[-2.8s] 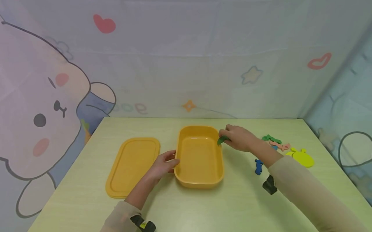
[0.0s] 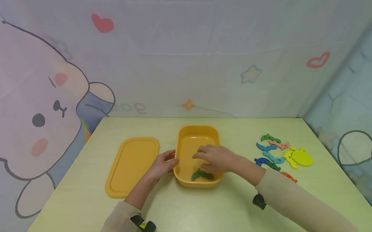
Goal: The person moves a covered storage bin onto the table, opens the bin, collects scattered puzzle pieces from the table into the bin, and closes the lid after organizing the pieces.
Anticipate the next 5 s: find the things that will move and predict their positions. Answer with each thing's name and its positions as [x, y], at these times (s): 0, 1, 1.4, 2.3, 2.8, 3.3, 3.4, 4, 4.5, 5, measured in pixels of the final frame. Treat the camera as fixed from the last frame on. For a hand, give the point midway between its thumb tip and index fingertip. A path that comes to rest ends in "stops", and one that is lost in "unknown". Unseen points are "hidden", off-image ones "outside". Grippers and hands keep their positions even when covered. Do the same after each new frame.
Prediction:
dark blue curved puzzle piece: [260, 161] [260, 161] [260, 161] [260, 161] [260, 161] [259, 167] [259, 167] [254, 163] [253, 162] [251, 158]
right hand: [196, 160] [216, 148] [224, 147] [244, 150] [253, 154] [252, 163] [251, 164] [246, 161] [247, 159] [246, 156]

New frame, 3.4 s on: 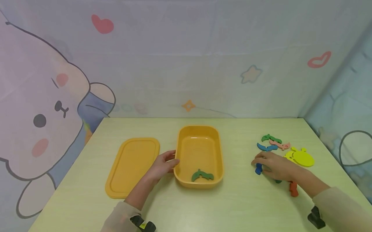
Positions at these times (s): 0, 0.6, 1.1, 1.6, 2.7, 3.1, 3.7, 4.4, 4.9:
dark blue curved puzzle piece: [259, 167] [254, 163] [253, 162] [251, 159] [250, 154] [247, 150] [238, 147] [224, 147] [214, 149]
right hand: [252, 164] [247, 161] [248, 160] [246, 156] [245, 151] [243, 148] [235, 145] [222, 145] [212, 147]

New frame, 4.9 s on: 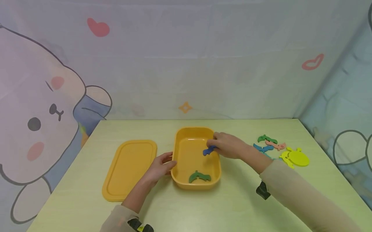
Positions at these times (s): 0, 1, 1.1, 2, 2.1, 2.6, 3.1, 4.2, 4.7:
dark blue curved puzzle piece: [210, 150] [197, 157] [196, 158] [191, 162] [191, 162] [193, 166] stops
right hand: [209, 148] [196, 154] [195, 155] [190, 158] [190, 158] [189, 157] [191, 157] [213, 150] [229, 147]

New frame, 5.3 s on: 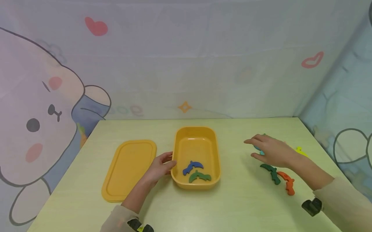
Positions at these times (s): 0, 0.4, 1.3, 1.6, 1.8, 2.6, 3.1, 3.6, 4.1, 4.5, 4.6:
dark green curved puzzle piece: [272, 171] [272, 171] [272, 171] [270, 169] [270, 168] [262, 167] [261, 166] [261, 166] [258, 163] [255, 156] [254, 155]
right hand: [244, 148] [252, 152] [259, 165] [259, 166] [259, 166] [253, 164] [252, 164] [252, 164] [251, 162] [248, 155] [247, 154]

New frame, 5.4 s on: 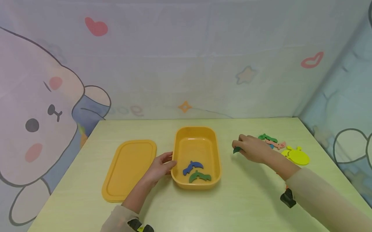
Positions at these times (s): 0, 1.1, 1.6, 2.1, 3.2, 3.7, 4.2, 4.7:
dark green curved puzzle piece: [238, 150] [214, 147] [204, 147] [199, 149] [197, 149] [202, 157] stops
right hand: [232, 148] [211, 146] [200, 147] [196, 149] [194, 149] [193, 148] [196, 148] [205, 145]

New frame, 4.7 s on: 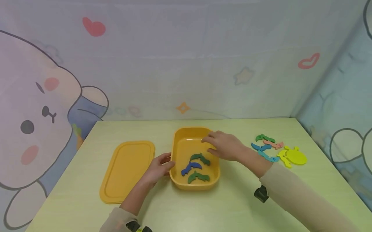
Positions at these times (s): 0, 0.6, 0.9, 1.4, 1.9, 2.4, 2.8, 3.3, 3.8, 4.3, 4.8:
orange curved puzzle piece: [287, 181] [287, 181] [287, 181] [287, 181] [287, 181] [287, 181] [287, 181] [287, 181] [286, 180] [280, 176] [277, 174]
right hand: [203, 145] [219, 147] [230, 147] [245, 147] [258, 150] [265, 158] [268, 165] [273, 173] [273, 174] [270, 173] [268, 171]

